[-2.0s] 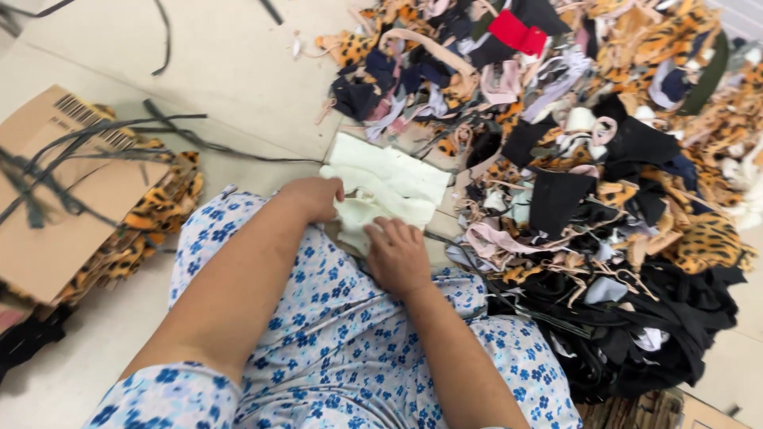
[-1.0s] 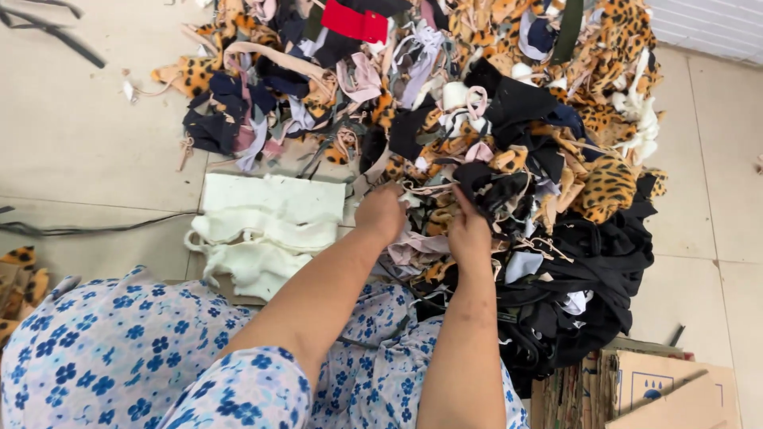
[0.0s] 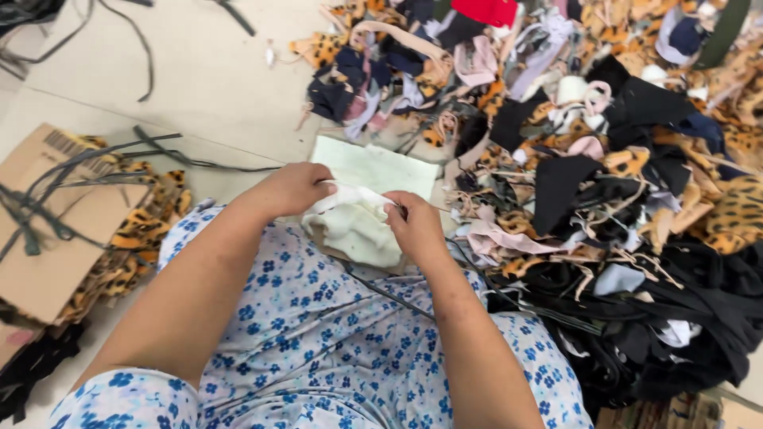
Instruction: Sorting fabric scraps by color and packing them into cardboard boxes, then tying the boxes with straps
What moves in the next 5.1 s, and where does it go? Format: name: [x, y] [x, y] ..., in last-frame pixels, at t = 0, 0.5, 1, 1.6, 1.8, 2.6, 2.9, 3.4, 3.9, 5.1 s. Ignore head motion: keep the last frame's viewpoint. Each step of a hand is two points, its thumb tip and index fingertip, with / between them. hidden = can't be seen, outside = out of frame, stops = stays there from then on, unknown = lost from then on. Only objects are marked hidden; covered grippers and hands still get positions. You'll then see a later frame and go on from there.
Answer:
white fabric strip: [355, 198] [320, 199] [325, 191] [361, 195] [361, 197] [324, 195] [324, 195] [324, 195] hidden hidden
wide white fabric scrap: [570, 92] [570, 92] [570, 92] [570, 92] [570, 92] [570, 92] [592, 102] [602, 121] [591, 170] [332, 182]
black fabric piece: [560, 191] [560, 191] [560, 191] [560, 191] [560, 191] [557, 210] [580, 202] [569, 201] stops
pale pink fabric strip: [597, 97] [597, 97] [597, 97] [597, 97] [597, 97] [597, 97] [615, 174] [617, 160] hidden [607, 163]
left hand: [338, 187]/[334, 187] [318, 198]/[328, 194] [308, 192]/[305, 183] [327, 200]/[339, 187] [339, 194]/[353, 187] [495, 183]/[510, 171] [576, 125]/[599, 95] [624, 100]/[638, 103] [614, 162]/[626, 130] [334, 155]/[332, 132]
right hand: [390, 206]/[388, 196] [347, 200]/[344, 168] [389, 174]/[376, 164] [423, 200]/[418, 195] [427, 214]/[427, 207] [551, 164]/[568, 131] [596, 188]/[627, 177] [621, 182]/[639, 170] [621, 164]/[630, 143] [319, 234]/[317, 214]

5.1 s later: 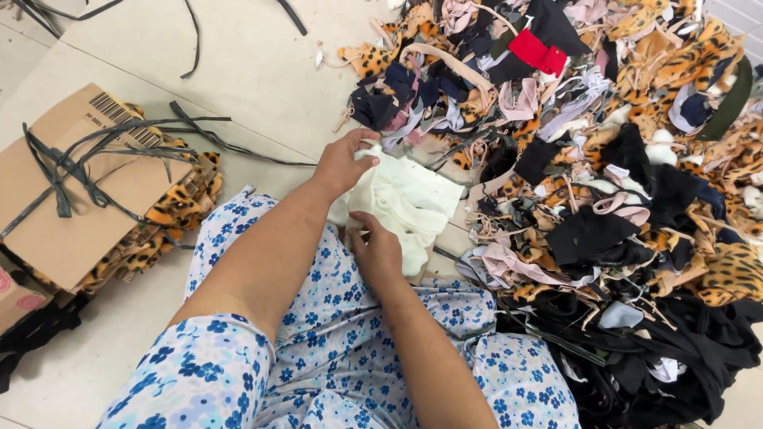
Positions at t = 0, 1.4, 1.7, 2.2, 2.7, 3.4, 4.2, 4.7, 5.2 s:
curled white fabric scrap: [622, 180] [622, 180] [622, 180] [622, 180] [611, 182] [661, 230] [607, 202] [549, 216] [442, 205]
pale pink fabric strip: [622, 209] [622, 209] [622, 209] [622, 209] [641, 207] [676, 205] [610, 256] stops
left hand: [376, 160]/[377, 138] [366, 186]/[344, 167] [362, 192]/[358, 190] [424, 210]/[428, 202] [583, 192]/[601, 179] [651, 224]/[659, 208] [598, 204]/[589, 180] [446, 200]/[449, 211] [442, 197]/[441, 191]
right hand: [352, 233]/[352, 213] [416, 224]/[437, 209] [403, 228]/[400, 213] [439, 218]/[437, 205] [609, 203]/[615, 193] [675, 230]/[668, 230] [616, 236]/[629, 210] [552, 212]/[551, 211] [439, 241]/[430, 228]

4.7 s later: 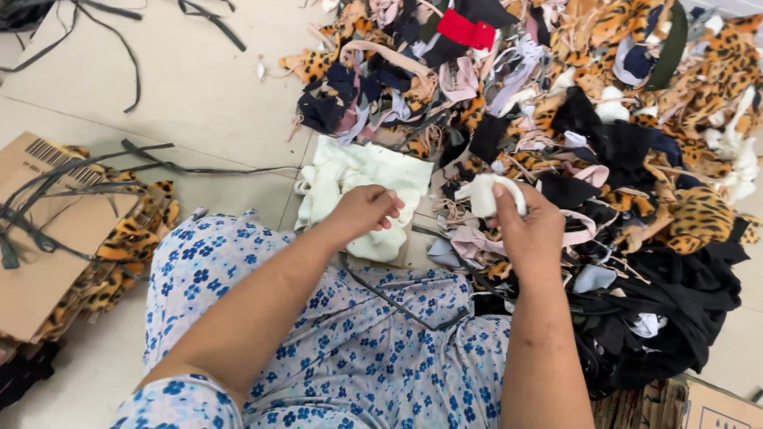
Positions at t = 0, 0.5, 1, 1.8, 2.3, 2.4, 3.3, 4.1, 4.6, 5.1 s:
curled white fabric scrap: [491, 194] [395, 199] [408, 202] hidden hidden hidden [401, 210] stops
white fleece scrap: [612, 105] [612, 105] [612, 105] [616, 98] [589, 140] [625, 144] [735, 227] [703, 284] [576, 273] [395, 217]
oblong white fabric scrap: hidden hidden hidden hidden [574, 107] [610, 102] [579, 159] stops
bunch of leopard-print scraps: hidden hidden [594, 83] [594, 83] [581, 107] [614, 112] [643, 196] [598, 233] [584, 223] [584, 223]
left hand: [394, 194]/[401, 205] [396, 191]/[396, 186] [398, 194]/[407, 182] [536, 123]/[551, 104] [566, 144]/[566, 112] [588, 145]/[600, 110] [592, 213]/[598, 171] [583, 278]/[594, 254] [568, 271]/[575, 249] [388, 216]/[401, 202]
right hand: [494, 190]/[494, 188] [394, 236]/[382, 224] [387, 243]/[383, 227] [608, 120]/[611, 100] [564, 145]/[581, 122] [593, 142]/[620, 114] [743, 236]/[737, 231] [728, 288]/[714, 290] [592, 265]/[596, 239] [488, 221]/[482, 209]

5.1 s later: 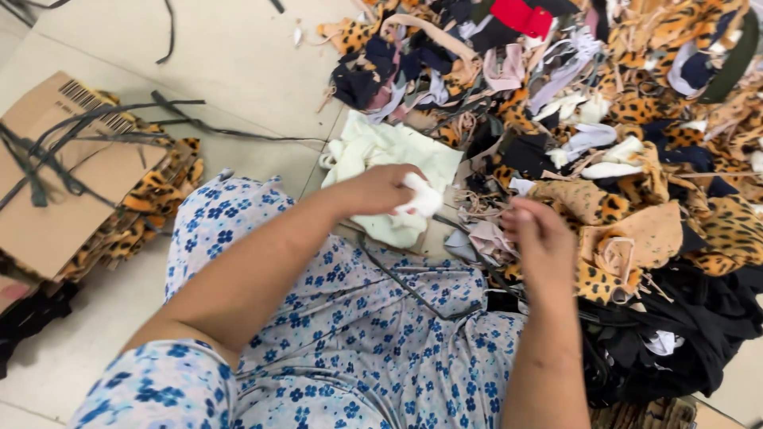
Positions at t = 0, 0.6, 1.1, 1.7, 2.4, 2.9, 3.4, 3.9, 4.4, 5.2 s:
white fleece scrap: [420, 198] [356, 173] [358, 160] [358, 160] [358, 160] hidden hidden hidden hidden hidden
oblong white fabric scrap: [616, 158] [616, 158] [616, 158] [638, 171] [563, 219] [410, 178] [397, 140] [394, 156] stops
bunch of navy and pink scraps: [373, 74] [373, 74] [373, 74] [373, 74] [373, 74] [373, 74] [373, 74] [413, 28] [389, 51] [389, 51]
left hand: [413, 196]/[427, 183] [340, 184]/[336, 170] [406, 184]/[408, 181] [572, 195]/[591, 173] [529, 243]/[530, 221] [378, 166]/[374, 159] [368, 136]/[370, 119] [368, 112]/[374, 101] [429, 168]/[437, 145] [483, 189]/[483, 184]
right hand: [518, 213]/[512, 200] [361, 205]/[362, 196] [434, 187]/[427, 173] [629, 188]/[641, 182] [599, 214]/[602, 210] [440, 187]/[450, 182] [426, 154]/[424, 138] [400, 70]/[396, 64] [465, 143]/[449, 129] [507, 215]/[500, 208]

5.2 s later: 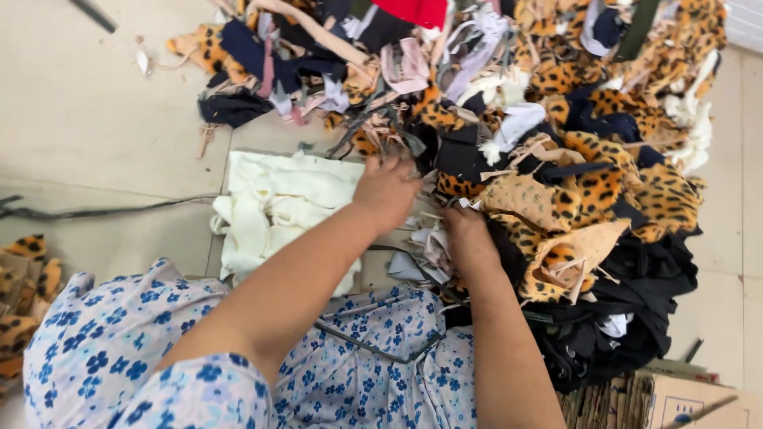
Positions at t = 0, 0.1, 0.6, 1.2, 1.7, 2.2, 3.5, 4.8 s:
ragged white fabric scrap: [500, 88] [500, 88] [500, 88] [500, 88] [511, 88] [546, 90] [291, 255] [273, 229]
tiny white fabric scrap: [490, 151] [490, 151] [490, 151] [483, 169] [486, 153] [536, 143] [335, 262] hidden
left hand: [414, 200]/[412, 192] [424, 215]/[421, 215] [412, 255]/[416, 246] [474, 172]/[483, 156] [480, 102]/[479, 80] [525, 93]/[519, 81] [271, 215]/[270, 217] [276, 185]/[286, 164]
right hand: [444, 222]/[435, 215] [449, 223]/[440, 210] [457, 269]/[448, 257] [481, 179]/[500, 157] [491, 168]/[494, 166] [539, 164]/[532, 158] [316, 255]/[328, 247] [305, 287]/[297, 251]

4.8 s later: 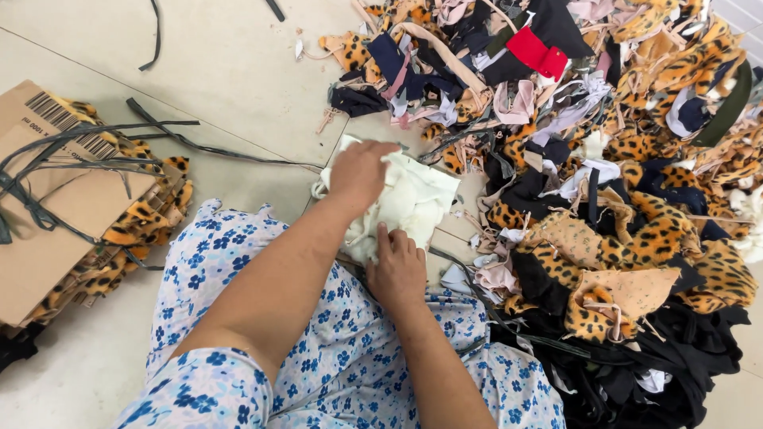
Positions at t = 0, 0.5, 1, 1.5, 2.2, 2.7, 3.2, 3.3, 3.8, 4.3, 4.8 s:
ragged white fabric scrap: [391, 197] [379, 200] [375, 178] [368, 177] [365, 178] [368, 190] stops
left hand: [385, 167]/[397, 152] [367, 172]/[374, 167] [378, 161]/[392, 159] [357, 152]/[378, 150] [346, 163]/[371, 155] [331, 176]/[329, 162] [332, 179]/[326, 168] [336, 176]/[328, 166] [343, 190]/[339, 197] [356, 193]/[361, 196] [356, 193]/[372, 194]
right hand: [376, 262]/[380, 228] [394, 235]/[387, 217] [384, 214]/[388, 203] [367, 231]/[368, 214] [371, 231]/[367, 217] [354, 206]/[359, 178] [387, 223]/[392, 198] [415, 223]/[413, 204] [366, 232]/[377, 232] [425, 227]/[428, 227] [407, 227]/[412, 224]

